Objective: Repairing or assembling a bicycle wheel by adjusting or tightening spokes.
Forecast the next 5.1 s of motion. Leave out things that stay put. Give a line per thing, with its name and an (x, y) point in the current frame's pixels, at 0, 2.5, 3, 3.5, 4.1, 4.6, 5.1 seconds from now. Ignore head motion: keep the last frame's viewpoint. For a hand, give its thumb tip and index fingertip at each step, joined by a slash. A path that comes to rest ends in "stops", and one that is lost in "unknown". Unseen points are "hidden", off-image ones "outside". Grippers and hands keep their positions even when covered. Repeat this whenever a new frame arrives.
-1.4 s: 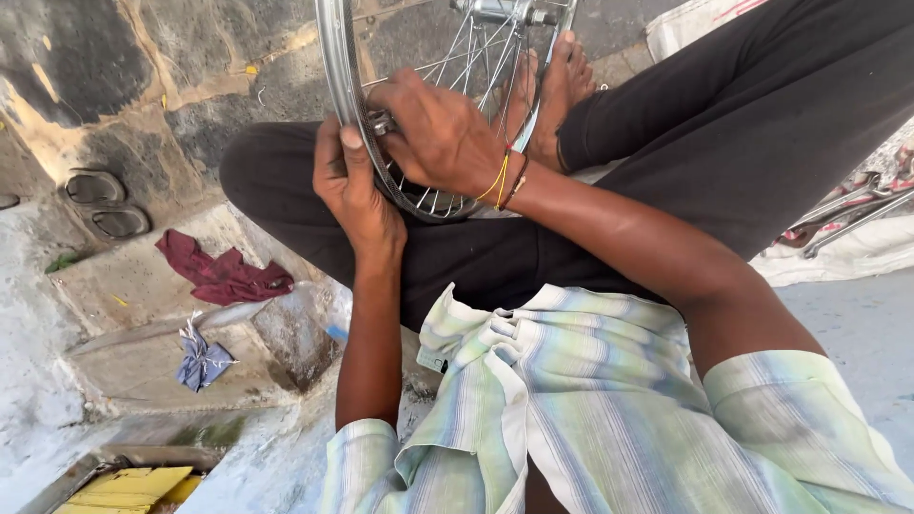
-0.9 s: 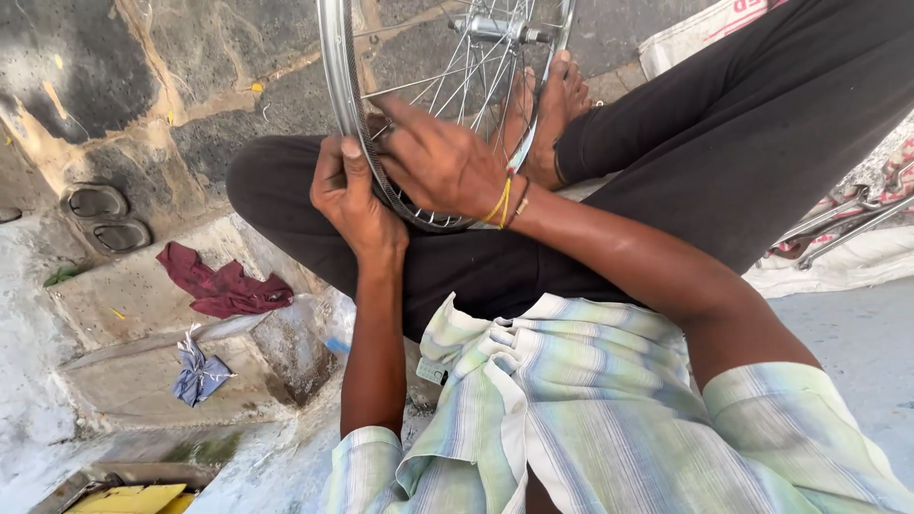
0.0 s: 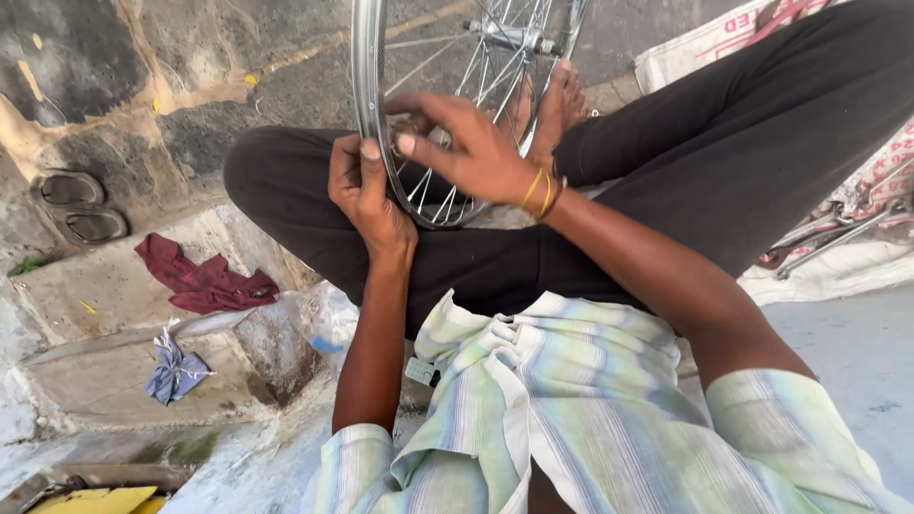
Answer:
silver spoked bicycle wheel: (503, 37) hidden hidden outside outside outside outside
small round metal spoke wrench: (401, 138) (355, 83) (362, 89) (357, 51) (347, 72) (294, 78) (333, 80)
right hand: (409, 145)/(399, 113) (382, 107)/(383, 87) (372, 118)/(381, 89) (378, 64)/(376, 36) (367, 69)/(344, 45) (312, 116)/(285, 67) (422, 110)/(408, 66)

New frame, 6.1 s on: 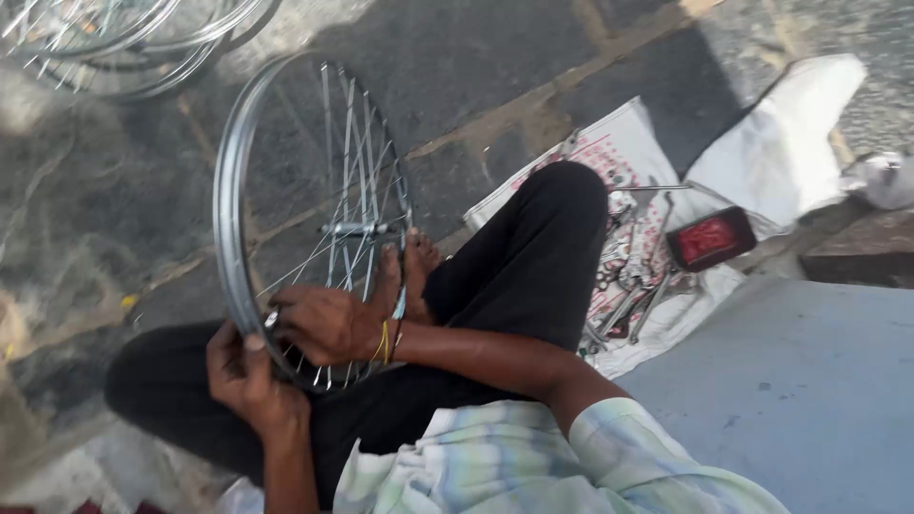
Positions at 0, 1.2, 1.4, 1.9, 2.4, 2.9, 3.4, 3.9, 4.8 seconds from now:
silver spoked bicycle wheel: (343, 228) (356, 238) (366, 240) (359, 239) (363, 237) (361, 240) (363, 245) (362, 242) (366, 235)
small round metal spoke wrench: (273, 317) (306, 303) (321, 308) (309, 327) (312, 321) (312, 327) (312, 328) (304, 322) (313, 320)
left hand: (257, 336)/(246, 325) (233, 313)/(273, 312) (278, 326)/(304, 334) (281, 334)/(289, 331) (283, 336)/(295, 331) (283, 336)/(295, 335) (284, 337)/(298, 323) (280, 337)/(300, 330) (282, 329)/(303, 327)
right hand: (282, 337)/(271, 314) (307, 322)/(308, 293) (323, 315)/(314, 288) (313, 333)/(298, 311) (318, 333)/(306, 312) (325, 333)/(305, 315) (315, 336)/(308, 312) (313, 339)/(312, 319) (318, 329)/(308, 306)

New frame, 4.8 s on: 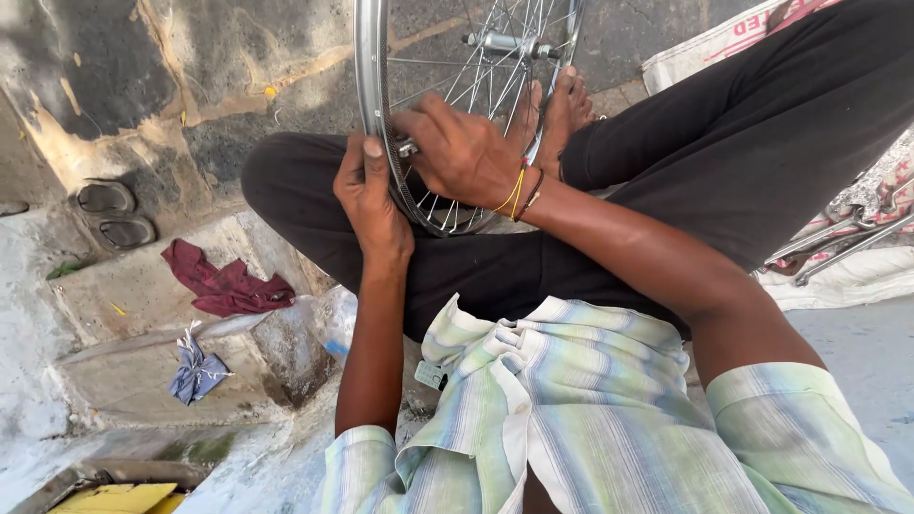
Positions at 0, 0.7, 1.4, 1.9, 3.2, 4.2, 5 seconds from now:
silver spoked bicycle wheel: (500, 44) (477, 40) (482, 50) (466, 44) (488, 54) (446, 62) (442, 73)
small round metal spoke wrench: (406, 147) (395, 144) (397, 176) (416, 145) (387, 161) (400, 135) (388, 161)
left hand: (370, 149)/(392, 152) (361, 180)/(363, 163) (373, 193)/(394, 189) (307, 125)/(344, 125) (359, 167)/(373, 155) (336, 163)/(364, 171) (349, 176)/(364, 172)
right hand: (409, 158)/(404, 128) (402, 164)/(397, 135) (406, 192)/(394, 148) (408, 170)/(416, 139) (393, 183)/(399, 156) (404, 167)/(402, 132) (388, 193)/(378, 154)

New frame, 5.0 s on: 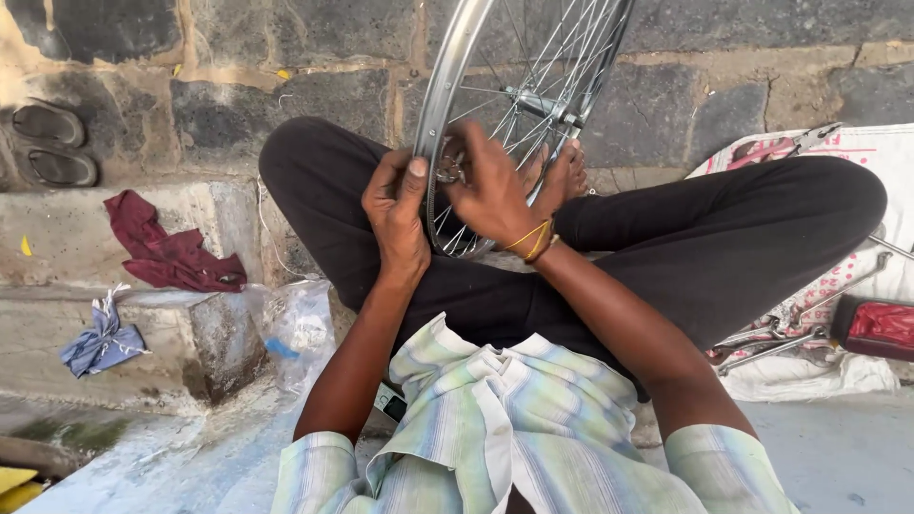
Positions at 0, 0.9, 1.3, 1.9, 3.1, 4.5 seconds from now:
silver spoked bicycle wheel: (534, 104) (543, 106) (545, 103) (543, 100) (558, 99) (556, 104)
small round metal spoke wrench: (450, 163) (451, 171) (449, 170) (464, 137) (442, 131) (443, 134)
left hand: (420, 162)/(428, 164) (421, 165)/(436, 163) (420, 161)/(430, 177) (415, 105)/(429, 132) (414, 122)/(420, 128) (413, 122)/(427, 129)
right hand: (440, 191)/(443, 154) (449, 183)/(456, 158) (447, 183)/(458, 164) (457, 156)/(471, 134) (446, 147)/(441, 112) (438, 158)/(453, 132)

